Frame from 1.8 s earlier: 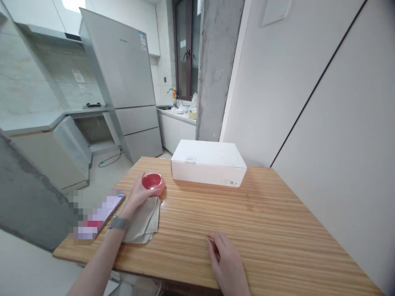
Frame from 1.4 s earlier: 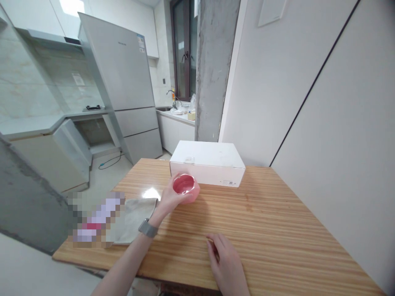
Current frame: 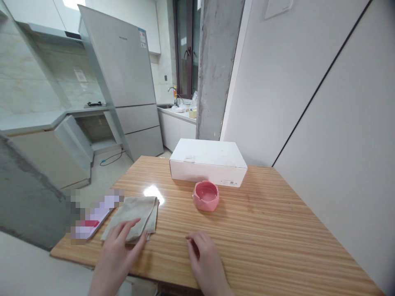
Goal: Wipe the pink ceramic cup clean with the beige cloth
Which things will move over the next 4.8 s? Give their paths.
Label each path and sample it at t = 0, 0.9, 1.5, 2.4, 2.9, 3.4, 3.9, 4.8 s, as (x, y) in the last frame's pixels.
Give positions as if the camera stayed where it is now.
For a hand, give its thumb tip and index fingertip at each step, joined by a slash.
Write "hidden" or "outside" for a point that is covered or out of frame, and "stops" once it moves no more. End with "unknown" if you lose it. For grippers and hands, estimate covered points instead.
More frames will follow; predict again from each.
pink ceramic cup: (206, 196) (206, 196) (206, 196) (206, 196) (206, 193) (211, 195) (210, 192) (214, 199)
beige cloth: (132, 217) (129, 219) (186, 238) (261, 198) (222, 194) (230, 193) (225, 196) (231, 191)
left hand: (145, 231)/(142, 220) (141, 238)/(144, 234) (198, 264)/(208, 257) (209, 213)/(203, 181) (210, 207)/(202, 182) (201, 183)/(209, 183) (200, 183)/(206, 180) (203, 191)/(210, 189)
right hand: (192, 241)/(185, 243) (153, 241)/(145, 234) (200, 220)/(190, 220) (263, 194)/(262, 190) (224, 188)/(219, 184) (231, 188)/(227, 185) (227, 189)/(219, 186) (231, 188)/(222, 186)

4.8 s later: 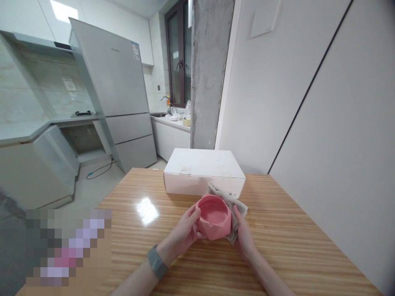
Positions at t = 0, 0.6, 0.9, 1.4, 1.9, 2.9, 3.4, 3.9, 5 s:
pink ceramic cup: (214, 217) (203, 215) (203, 216) (201, 219) (199, 221) (195, 218) (195, 221) (197, 213) (199, 214)
beige cloth: (233, 210) (215, 207) (211, 201) (208, 206) (206, 207) (209, 212) (207, 213) (208, 209) (213, 212)
left hand: (201, 208)/(207, 204) (202, 209)/(196, 201) unknown
right hand: (230, 203)/(220, 200) (216, 212)/(209, 208) (212, 204)/(204, 201) (206, 217)/(198, 204) (204, 224)/(195, 209) (200, 231)/(195, 224) (199, 233)/(194, 225) (201, 218)/(201, 231) (205, 226)/(203, 233)

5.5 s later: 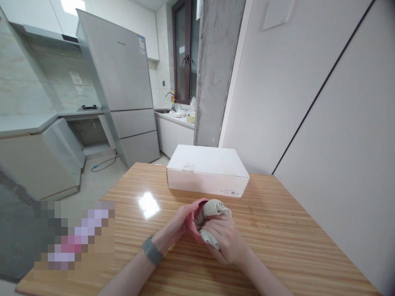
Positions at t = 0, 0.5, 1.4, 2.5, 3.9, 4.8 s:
pink ceramic cup: (198, 221) (201, 212) hidden (199, 214) (202, 215) (202, 211)
beige cloth: (213, 218) (214, 209) (216, 209) (212, 211) (218, 212) (217, 208)
right hand: (205, 240)/(202, 241) (206, 221)/(204, 228) (208, 222)/(207, 231) (204, 225)/(201, 233) (207, 225)/(206, 233) (207, 219)/(206, 229)

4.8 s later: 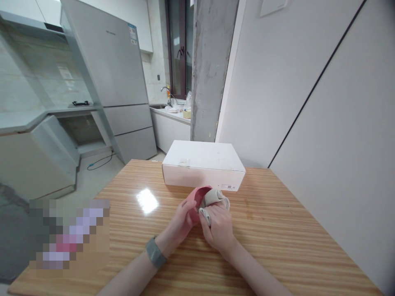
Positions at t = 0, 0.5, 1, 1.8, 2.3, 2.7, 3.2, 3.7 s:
pink ceramic cup: (198, 206) (196, 215) (194, 216) (195, 219) (194, 222) (198, 204) (192, 223) (192, 229)
beige cloth: (214, 202) (211, 209) (210, 210) (209, 213) (209, 213) (214, 203) (209, 220) (209, 222)
left hand: (198, 201)/(204, 189) (192, 194)/(206, 197) (195, 205)/(197, 204) (192, 194)/(205, 203) (194, 205)/(195, 207) (194, 200)/(194, 199) (191, 197)/(196, 206) (196, 214)/(200, 210)
right hand: (203, 213)/(203, 223) (204, 230)/(207, 236) (203, 229)/(205, 235) (205, 235)/(205, 240) (207, 237)/(207, 242) (203, 217)/(200, 224) (205, 247)/(203, 246) (207, 247)/(205, 247)

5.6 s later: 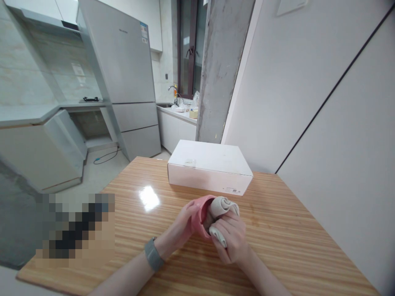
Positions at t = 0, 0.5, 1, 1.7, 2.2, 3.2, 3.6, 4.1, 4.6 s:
pink ceramic cup: (203, 217) (197, 234) (204, 224) (206, 226) (201, 208) (204, 208) (201, 203) (207, 209) (206, 213)
beige cloth: (221, 213) (215, 229) (217, 213) (222, 215) (221, 205) (223, 203) (227, 205) (235, 198) (227, 204)
left hand: (200, 204)/(208, 202) (204, 213)/(205, 214) (204, 206)/(206, 204) (207, 223)/(210, 213) (204, 211)/(199, 204) (207, 212)/(203, 202) (199, 200)/(194, 197) (195, 196)/(204, 195) (198, 200)/(206, 197)
right hand: (214, 234)/(212, 239) (211, 260)/(207, 253) (214, 236)/(210, 235) (220, 239)/(214, 238) (209, 218)/(208, 226) (214, 217)/(213, 226) (242, 195)/(227, 194) (231, 203)/(229, 199) (225, 199)/(218, 197)

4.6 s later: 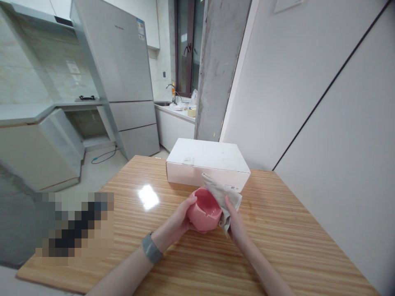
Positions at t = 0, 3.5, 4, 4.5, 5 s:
pink ceramic cup: (204, 210) hidden (211, 212) (200, 201) (208, 205)
right hand: (223, 196)/(217, 194) (229, 199)/(222, 192) (234, 197)/(221, 194) (223, 201)/(219, 191) (231, 194)/(223, 190)

